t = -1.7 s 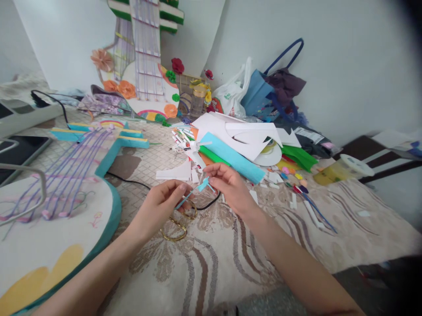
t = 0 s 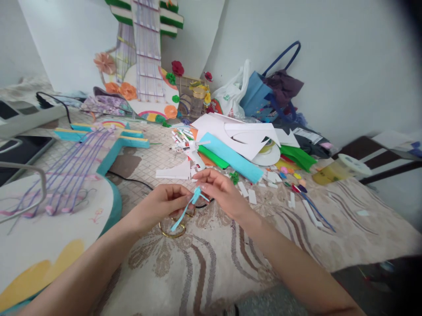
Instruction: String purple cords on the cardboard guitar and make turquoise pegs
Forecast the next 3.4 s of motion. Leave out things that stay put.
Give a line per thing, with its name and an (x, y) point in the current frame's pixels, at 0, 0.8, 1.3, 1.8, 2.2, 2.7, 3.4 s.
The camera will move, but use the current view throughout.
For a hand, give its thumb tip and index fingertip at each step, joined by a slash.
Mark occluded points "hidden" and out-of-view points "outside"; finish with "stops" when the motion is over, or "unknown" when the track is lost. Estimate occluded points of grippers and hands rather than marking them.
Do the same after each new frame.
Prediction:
small turquoise paper peg with trailing strip: (196, 195) (169, 163) (166, 154) (156, 157) (163, 162) (166, 165) (170, 167)
gold-handled scissors: (175, 220) (165, 216) (214, 180) (228, 172) (194, 200) (187, 201) (188, 201)
left hand: (196, 196)/(194, 203) (169, 168)/(168, 171) (165, 158)/(165, 166) (157, 161)/(158, 169) (162, 167)/(164, 173) (168, 171)/(169, 175) (173, 173)/(174, 178)
right hand: (200, 184)/(195, 178) (171, 218)/(174, 204) (209, 192)/(209, 187) (228, 185)/(224, 179) (196, 214)/(201, 215) (190, 215)/(200, 218) (190, 212)/(199, 219)

